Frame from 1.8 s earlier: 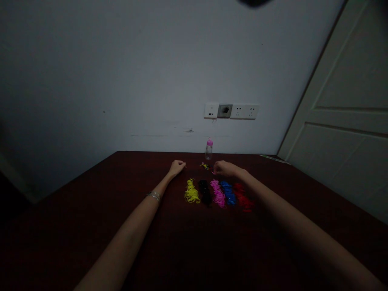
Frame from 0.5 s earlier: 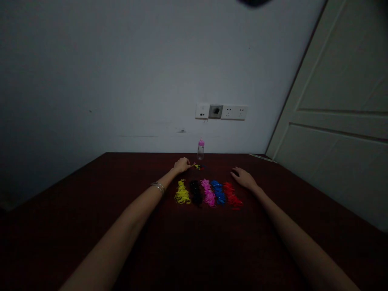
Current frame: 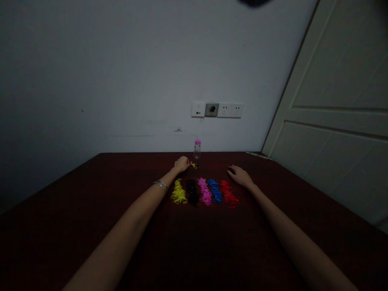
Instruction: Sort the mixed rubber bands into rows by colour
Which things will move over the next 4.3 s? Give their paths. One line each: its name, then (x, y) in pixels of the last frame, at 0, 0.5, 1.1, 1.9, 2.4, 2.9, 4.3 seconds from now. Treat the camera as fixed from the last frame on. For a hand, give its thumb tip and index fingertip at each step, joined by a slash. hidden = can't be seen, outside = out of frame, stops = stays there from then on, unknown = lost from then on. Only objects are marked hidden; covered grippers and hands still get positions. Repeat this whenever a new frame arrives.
yellow rubber band: (190, 164) (184, 163) (178, 178) hidden hidden hidden hidden
left hand: (188, 165)/(189, 166) (181, 164)/(181, 165) (176, 177)/(177, 176) (170, 155)/(172, 162) (171, 156)/(173, 163) (170, 156)/(174, 164) (175, 160)/(176, 164)
right hand: (228, 171)/(229, 168) (228, 171)/(229, 168) (228, 171)/(229, 168) (229, 171)/(229, 167) (208, 167)/(205, 167) (202, 167)/(201, 168) (232, 175)/(229, 172)

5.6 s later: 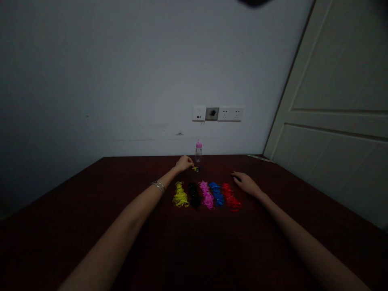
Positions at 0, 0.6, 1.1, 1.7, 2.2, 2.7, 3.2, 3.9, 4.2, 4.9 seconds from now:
yellow rubber band: (193, 167) (181, 181) hidden hidden hidden hidden hidden hidden hidden hidden
yellow rubber band: hidden hidden (197, 170) (197, 170) (197, 170) (197, 170) (199, 170) (182, 186) (181, 184) hidden
left hand: (193, 165)/(193, 166) (179, 180)/(180, 180) (174, 166)/(172, 171) (167, 163)/(169, 170) (166, 163)/(169, 170) (166, 163)/(168, 170) (166, 163)/(168, 170) (167, 164)/(169, 170) (167, 164)/(169, 171) (172, 166)/(172, 169)
right hand: (234, 179)/(231, 175) (234, 178)/(231, 175) (234, 178)/(231, 175) (231, 176)/(227, 174) (201, 173)/(200, 173) (199, 171)/(199, 172) (200, 171)/(200, 172) (184, 188)/(182, 189) (183, 185)/(182, 185) (227, 176)/(226, 173)

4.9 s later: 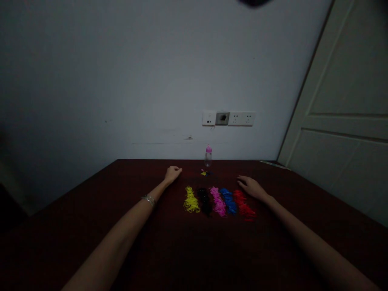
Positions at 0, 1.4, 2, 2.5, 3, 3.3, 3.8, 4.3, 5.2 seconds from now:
yellow rubber band: hidden hidden (203, 173) (203, 173) (203, 173) (203, 174) (203, 173) (190, 188) hidden
left hand: (182, 169)/(182, 173) (194, 175)/(195, 176) (184, 179)/(185, 180) (181, 166)/(180, 171) (181, 167)/(180, 173) (181, 168)/(181, 173) (181, 167)/(181, 173) (180, 167)/(180, 173) (183, 169)/(183, 173)
right hand: (238, 181)/(236, 178) (239, 182)/(236, 178) (239, 182)/(237, 178) (239, 181)/(236, 178) (209, 173)/(206, 171) (204, 174)/(204, 172) (205, 173)/(206, 173) (191, 191)/(190, 192) (230, 179)/(230, 176)

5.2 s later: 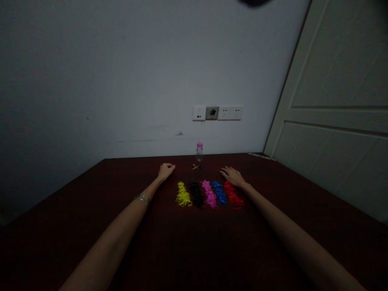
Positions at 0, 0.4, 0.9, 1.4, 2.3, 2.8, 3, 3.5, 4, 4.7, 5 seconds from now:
yellow rubber band: (195, 168) (195, 168) (195, 167) (188, 170) (181, 182) hidden hidden hidden hidden hidden hidden
yellow rubber band: hidden hidden hidden hidden (197, 168) (197, 168) (197, 168) (197, 167) (197, 166) (195, 162) (182, 182)
left hand: (175, 166)/(175, 170) (192, 170)/(191, 169) (193, 169)/(193, 170) (186, 171)/(187, 171) (178, 168)/(176, 173) (173, 163)/(175, 170) stops
right hand: (221, 172)/(221, 169) (222, 171)/(221, 170) (222, 171)/(221, 170) (223, 171)/(222, 170) (223, 171)/(221, 170) (223, 172)/(222, 170) (220, 169)/(220, 169) (195, 167)/(197, 168) (195, 166)/(198, 166) (196, 160)/(195, 161) (183, 183)/(183, 184)

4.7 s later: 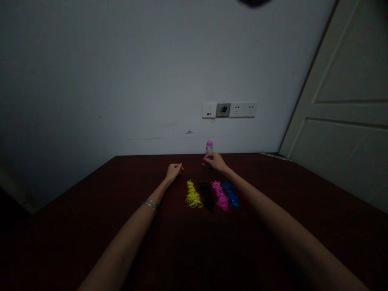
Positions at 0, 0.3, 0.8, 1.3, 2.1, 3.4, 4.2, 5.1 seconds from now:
yellow rubber band: (204, 161) (191, 181) hidden hidden hidden hidden hidden hidden
black rubber band: hidden hidden hidden hidden hidden (209, 168) (209, 167) (206, 179)
left hand: (182, 163)/(183, 170) (182, 164)/(183, 170) (182, 164)/(183, 170) (189, 167)/(190, 166) (201, 167)/(201, 167) (186, 161)/(186, 167) stops
right hand: (205, 159)/(204, 160) (192, 182)/(191, 183) (219, 168)/(215, 168) (240, 174)/(237, 171) (240, 174)/(236, 171) (240, 174)/(237, 171) (213, 169)/(210, 168) (208, 179)/(207, 181)

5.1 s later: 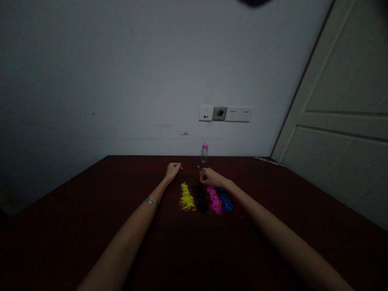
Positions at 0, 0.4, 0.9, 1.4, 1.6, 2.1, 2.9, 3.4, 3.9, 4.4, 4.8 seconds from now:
red rubber band: hidden hidden hidden hidden hidden hidden hidden hidden hidden (201, 169) (213, 168)
left hand: (180, 164)/(182, 170) (181, 165)/(182, 170) (187, 171)/(188, 171) (204, 172)/(204, 170) (204, 170)/(204, 171) (199, 171)/(200, 172) (189, 167)/(185, 173) (179, 163)/(180, 170) stops
right hand: (203, 181)/(201, 184) (210, 175)/(207, 177) (229, 172)/(226, 173) (229, 173)/(225, 173) (229, 174)/(225, 172) (229, 174)/(225, 172) (230, 174)/(226, 173) (231, 172)/(227, 171) (204, 170)/(201, 167) (205, 172)/(199, 168) (218, 174)/(212, 169)

